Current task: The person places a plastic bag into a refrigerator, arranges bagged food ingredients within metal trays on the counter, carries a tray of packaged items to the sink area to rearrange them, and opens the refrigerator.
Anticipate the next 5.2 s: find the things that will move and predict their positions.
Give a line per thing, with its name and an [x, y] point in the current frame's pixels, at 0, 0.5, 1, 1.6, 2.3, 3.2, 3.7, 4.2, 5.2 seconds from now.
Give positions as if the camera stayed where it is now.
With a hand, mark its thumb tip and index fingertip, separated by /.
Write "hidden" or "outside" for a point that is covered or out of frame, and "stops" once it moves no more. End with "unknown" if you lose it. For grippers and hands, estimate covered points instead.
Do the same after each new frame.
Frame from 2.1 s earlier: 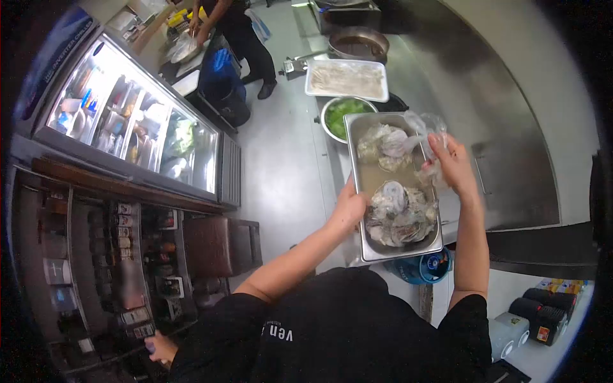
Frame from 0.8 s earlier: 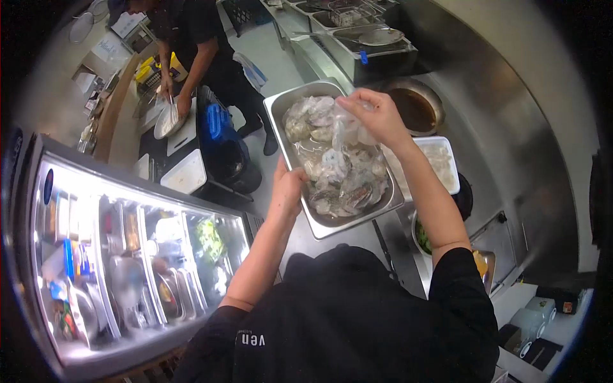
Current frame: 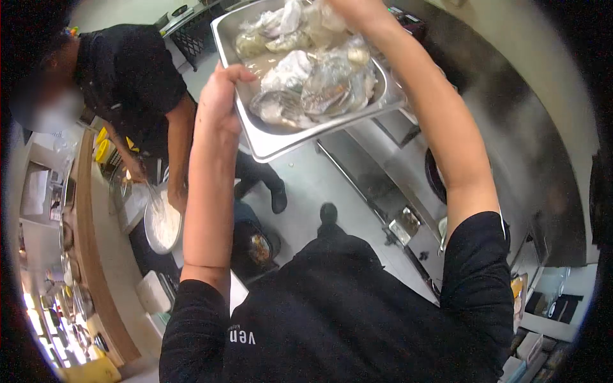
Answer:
steel tray of bagged seafood: [305, 72] outside outside [189, 4] [169, 15] outside outside outside outside
crumpled clear plastic bag: [324, 21] outside outside outside [160, 12] outside outside hidden hidden
left hand: [250, 75]/[244, 56] outside outside [176, 9]/[179, 4] [159, 20]/[158, 21] [183, 1]/[185, 0] outside outside outside
right hand: outside outside outside outside [156, 9]/[158, 12] outside outside outside outside

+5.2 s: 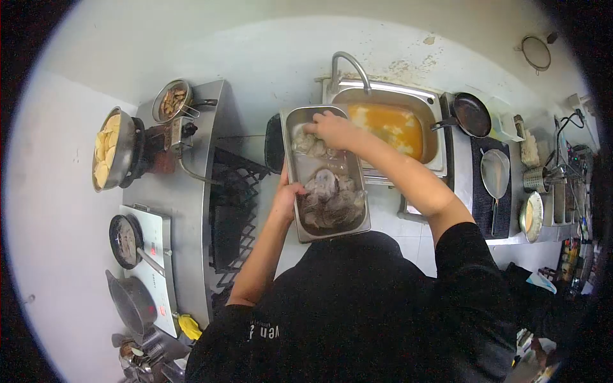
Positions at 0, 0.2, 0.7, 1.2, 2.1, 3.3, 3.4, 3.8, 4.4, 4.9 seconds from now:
steel tray of bagged seafood: [325, 174] [333, 175] [338, 175] [335, 173] [351, 168] [361, 152] [364, 149] [367, 143] [374, 141] [381, 139]
left hand: [302, 191]/[292, 154] [311, 190]/[299, 154] [319, 191]/[307, 155] [318, 186]/[307, 147] [336, 179]/[325, 143] [351, 148]/[342, 119] [355, 144]/[345, 116] [361, 134]/[351, 108] [369, 128]/[357, 104] [377, 125]/[365, 100]
right hand: [329, 140]/[308, 130] [341, 141]/[325, 125] [336, 125]/[333, 119] [324, 155]/[326, 146] [335, 158]/[334, 151] [347, 131]/[346, 129] [349, 128]/[347, 125] [350, 122]/[349, 120] [358, 117]/[356, 116] [362, 117]/[358, 117]

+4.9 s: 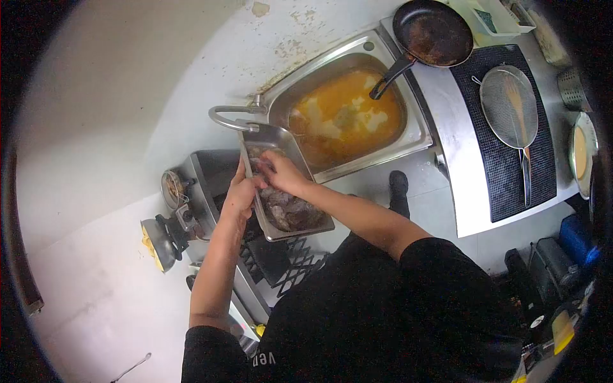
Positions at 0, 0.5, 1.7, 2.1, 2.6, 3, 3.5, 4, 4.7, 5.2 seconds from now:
steel tray of bagged seafood: [284, 182] [286, 183] [322, 232] [311, 281] [358, 334] [381, 368] outside outside outside outside
left hand: [262, 183]/[250, 150] [263, 185]/[251, 153] [297, 253]/[295, 215] [293, 294]/[288, 256] [335, 339]/[341, 314] [358, 367]/[381, 355] outside outside outside/[437, 381] outside/[451, 382]
right hand: [262, 165]/[264, 160] [261, 166]/[263, 159] [320, 266]/[321, 257] [332, 291]/[329, 286] [368, 339]/[374, 337] [390, 380]/[395, 378] outside outside outside outside

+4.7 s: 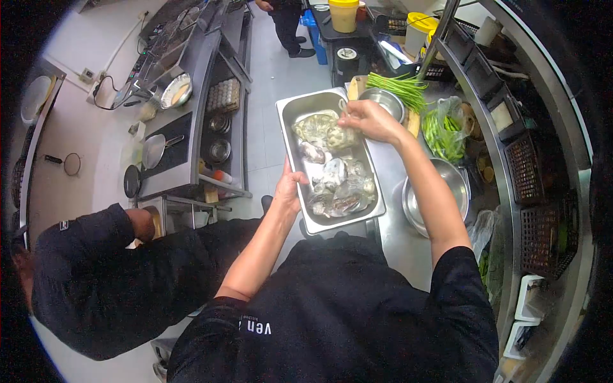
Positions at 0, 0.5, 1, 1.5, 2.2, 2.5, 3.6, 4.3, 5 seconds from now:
steel tray of bagged seafood: [329, 161] [340, 136] [344, 136] [334, 136] [313, 120] [301, 110] [274, 61] [240, 47] [233, 24]
left hand: [306, 183]/[301, 146] [315, 154]/[311, 121] [323, 152]/[316, 119] [313, 153]/[307, 120] [291, 135]/[288, 111] [280, 124]/[280, 101] [253, 67]/[253, 58] [214, 37]/[212, 32] [221, 21]/[221, 16]
right hand: [341, 124]/[348, 122] [346, 109]/[347, 106] [352, 122]/[345, 113] [339, 119]/[333, 116] [327, 91]/[330, 80] [316, 95]/[325, 83] [288, 49]/[292, 54] [249, 35]/[255, 40] [241, 13]/[245, 17]

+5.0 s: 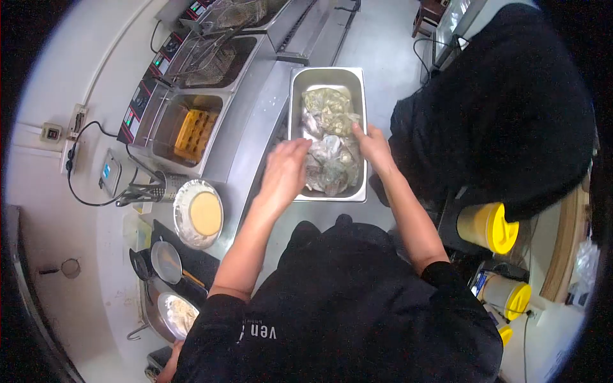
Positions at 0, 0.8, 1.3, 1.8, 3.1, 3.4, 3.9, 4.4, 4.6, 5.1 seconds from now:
steel tray of bagged seafood: [328, 135] [328, 47] [344, 20] [362, 15] outside outside outside outside outside outside
left hand: [307, 163]/[312, 144] [316, 53]/[319, 47] [336, 12]/[339, 5] [348, 9]/[351, 7] outside outside outside outside outside outside
right hand: [354, 125]/[356, 126] [349, 45]/[348, 50] [359, 20]/[357, 25] [374, 16]/[373, 21] outside/[415, 4] outside outside outside outside outside

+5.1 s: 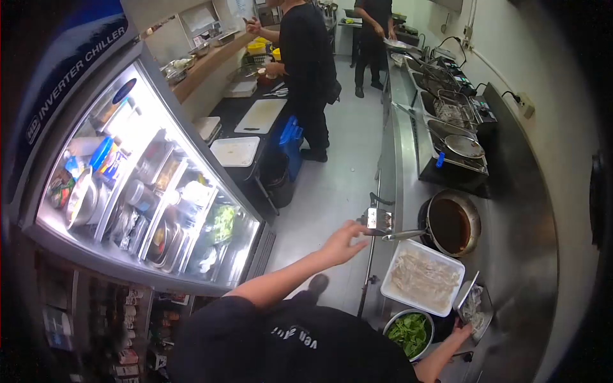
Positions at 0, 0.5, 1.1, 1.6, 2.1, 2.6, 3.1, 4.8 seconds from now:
steel tray of bagged seafood: [474, 306] [475, 308] [477, 320] [474, 322] [474, 322] [474, 322] [474, 322] hidden
glass refrigerator door: [144, 191] [144, 191] [144, 191] [144, 191] [144, 191] [167, 213] [149, 197] hidden
left hand: [368, 245]/[372, 234] [299, 260]/[296, 248] [242, 261]/[239, 250] [167, 259]/[150, 248] [126, 273]/[112, 275] [124, 267]/[116, 271] [134, 277]/[130, 284] [264, 308]/[260, 308]
right hand: [474, 320]/[471, 315] [470, 313]/[470, 308] [475, 315]/[476, 320] [484, 296]/[480, 292] [401, 276]/[398, 269] [359, 311]/[359, 306] [232, 300]/[230, 296] [321, 248]/[334, 245]

